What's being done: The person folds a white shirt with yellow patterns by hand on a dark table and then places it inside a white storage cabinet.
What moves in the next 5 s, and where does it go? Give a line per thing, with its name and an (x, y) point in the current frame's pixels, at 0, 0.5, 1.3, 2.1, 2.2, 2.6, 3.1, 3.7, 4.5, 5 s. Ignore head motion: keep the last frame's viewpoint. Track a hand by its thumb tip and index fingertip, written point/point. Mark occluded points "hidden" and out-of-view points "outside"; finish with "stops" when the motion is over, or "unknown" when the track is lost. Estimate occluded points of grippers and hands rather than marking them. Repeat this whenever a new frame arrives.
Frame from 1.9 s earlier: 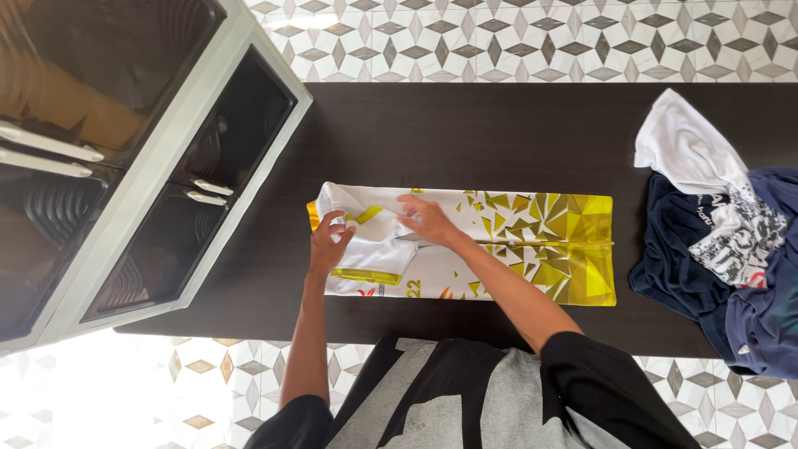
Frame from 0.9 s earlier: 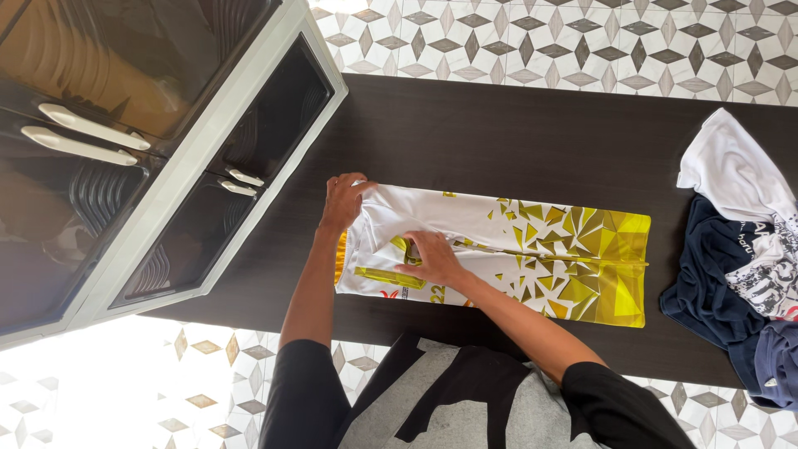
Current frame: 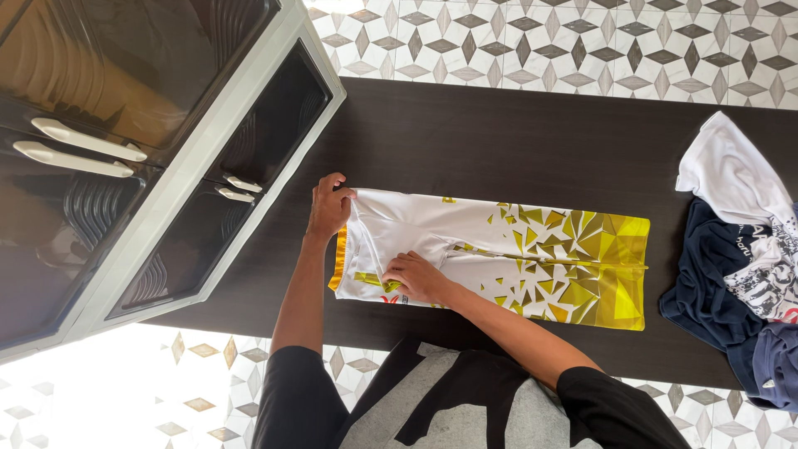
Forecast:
white shirt with yellow patterns: (493, 257) (488, 255) (488, 249) (487, 246) (486, 245) (486, 237) (488, 236) (489, 249) (484, 259) (487, 264)
left hand: (346, 199)/(353, 199) (390, 271)/(390, 251) (396, 283)/(376, 252) (368, 277)/(374, 261) (367, 276)/(370, 261) (376, 281)/(372, 263) (366, 278)/(368, 262) (360, 263)/(362, 249) (367, 234)/(369, 202) (367, 218)/(364, 199)
right hand: (396, 290)/(385, 283) (405, 262)/(398, 251) (403, 252)/(403, 248) (424, 266)/(416, 257) (429, 269)/(422, 259) (431, 271)/(426, 266) (434, 276)/(430, 268) (431, 260)/(425, 254) (425, 240)/(421, 224) (447, 234)/(456, 211)

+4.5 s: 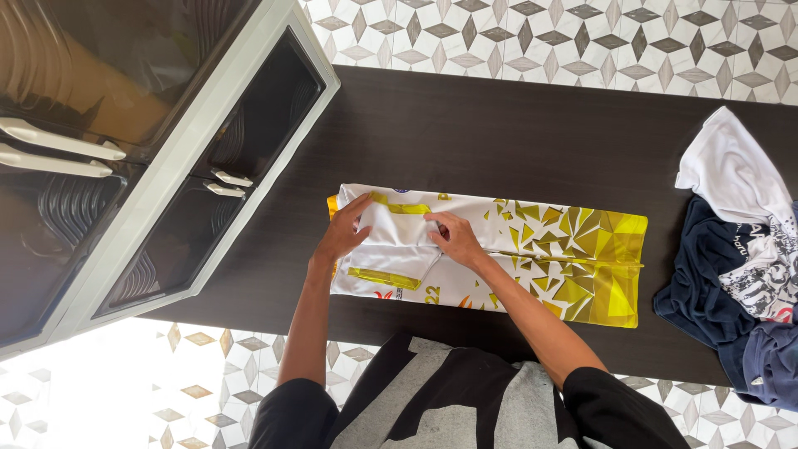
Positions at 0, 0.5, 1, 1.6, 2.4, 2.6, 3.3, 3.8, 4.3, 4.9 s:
white shirt with yellow patterns: (489, 253) (492, 258) (494, 256) (502, 250) (507, 231) (511, 232) (522, 233) (510, 233) (514, 240) (517, 237)
left hand: (371, 229)/(373, 197) (370, 213)/(368, 193) (377, 204)/(356, 183) (434, 218)/(411, 189) (468, 233)/(454, 205) (475, 226)/(458, 201) (479, 237)/(460, 216) (571, 243)/(561, 217) (642, 274)/(636, 242) (653, 254)/(642, 239)
right hand: (430, 234)/(425, 218) (452, 229)/(460, 205) (501, 230)/(526, 199) (554, 242)/(575, 216) (643, 241)/(667, 239) (646, 241)/(667, 242) (660, 237)/(674, 248) (655, 238)/(674, 243) (661, 248)/(655, 246) (656, 250)/(661, 228)

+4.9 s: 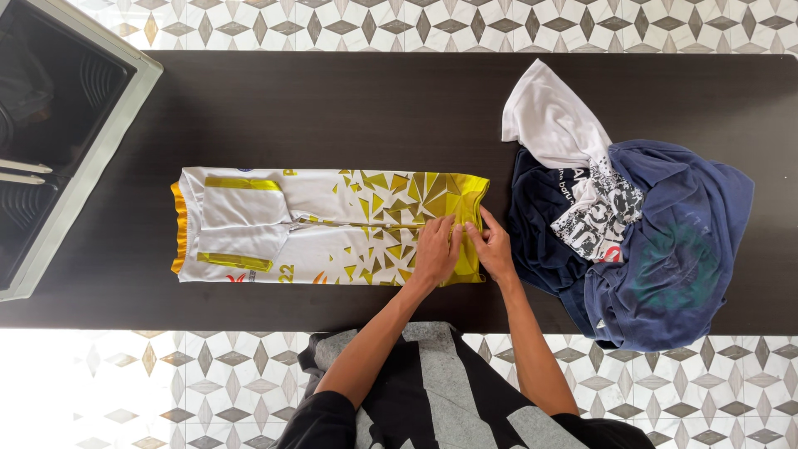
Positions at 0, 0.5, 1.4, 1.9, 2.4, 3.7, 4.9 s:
left hand: (459, 229)/(453, 216) (443, 216)/(449, 228) (444, 228)/(427, 193) (445, 230)/(440, 198) (448, 235)/(437, 206) (444, 245)/(435, 213) (447, 248)/(441, 220)
right hand: (467, 225)/(476, 203) (439, 242)/(447, 204) (456, 279)/(456, 271) (452, 281)/(449, 270) (469, 231)/(466, 226) (455, 207)/(477, 193) (453, 218)/(465, 201)

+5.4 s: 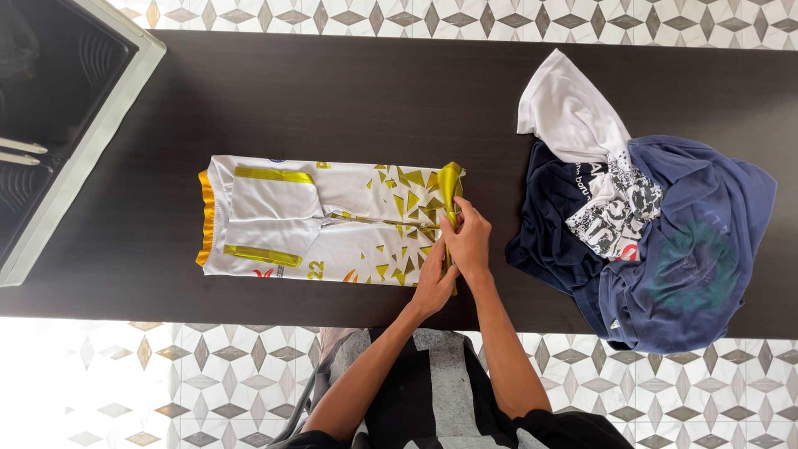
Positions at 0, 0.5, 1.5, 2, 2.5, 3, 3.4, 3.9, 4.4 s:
white shirt with yellow patterns: (330, 222) (335, 220) (340, 219) (340, 216) (341, 218) (349, 220) (348, 224) (344, 230) (346, 232)
left hand: (456, 264)/(450, 230) (448, 265)/(441, 244) (440, 264)/(432, 242) (437, 262)/(436, 242) (443, 267)/(445, 253) (448, 276)/(431, 269) (445, 275)/(432, 272) (450, 259)/(441, 225) (455, 262)/(436, 228)
right hand: (442, 216)/(454, 197) (431, 215)/(445, 194) (444, 178)/(437, 154) (455, 174)/(454, 163) (447, 170)/(454, 162) (459, 180)/(467, 159) (436, 230)/(445, 203) (459, 233)/(479, 220) (457, 230)/(465, 220)

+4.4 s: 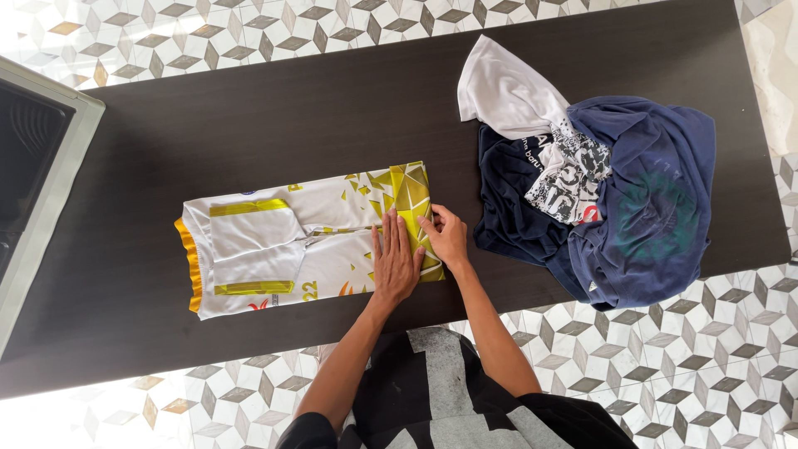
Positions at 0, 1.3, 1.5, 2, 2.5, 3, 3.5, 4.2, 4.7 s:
left hand: (422, 247)/(397, 218) (370, 235)/(386, 218) (367, 238)/(382, 223) (390, 253)/(379, 244) (388, 250)/(373, 256) (391, 225)/(365, 200) (392, 224)/(366, 199) (384, 226)/(363, 204) (368, 230)/(366, 217)
right hand: (419, 217)/(426, 206) (378, 230)/(381, 208) (372, 237)/(371, 215) (373, 219)/(372, 193) (370, 212)/(374, 185) (387, 209)/(395, 200) (387, 208)/(396, 197) (389, 214)/(394, 196) (371, 219)/(382, 197)

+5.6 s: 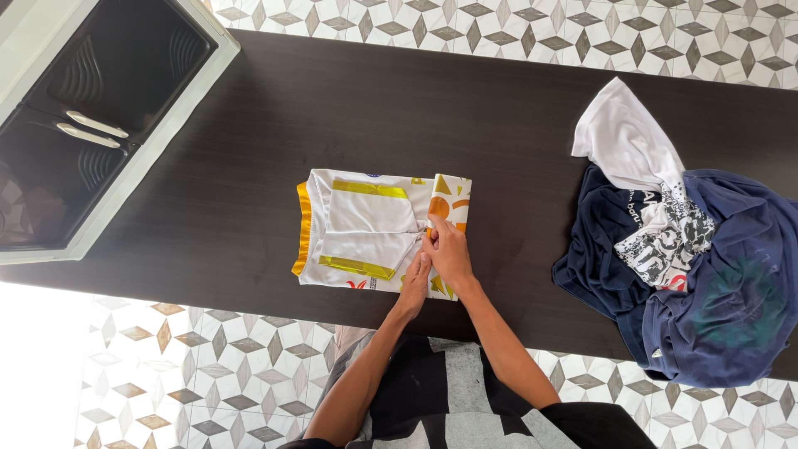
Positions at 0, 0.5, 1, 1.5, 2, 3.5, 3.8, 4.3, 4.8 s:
white shirt with yellow patterns: (384, 232) (389, 230) (392, 225) (390, 225) (387, 227) (393, 219) (398, 217) stops
left hand: (424, 253)/(437, 241) (451, 261)/(443, 241) (449, 263)/(439, 243) (448, 266)/(437, 249) (440, 227)/(439, 201) (439, 225)/(436, 202) (443, 226)/(440, 209) (426, 213)/(436, 206) (431, 226)/(422, 204)
right hand: (423, 237)/(428, 216) (454, 186)/(455, 166) (443, 177)/(446, 170) (439, 176)/(445, 163) (445, 226)/(457, 201) (453, 216)/(464, 207) (448, 211)/(464, 199) (431, 209)/(449, 189) (448, 206)/(450, 198)

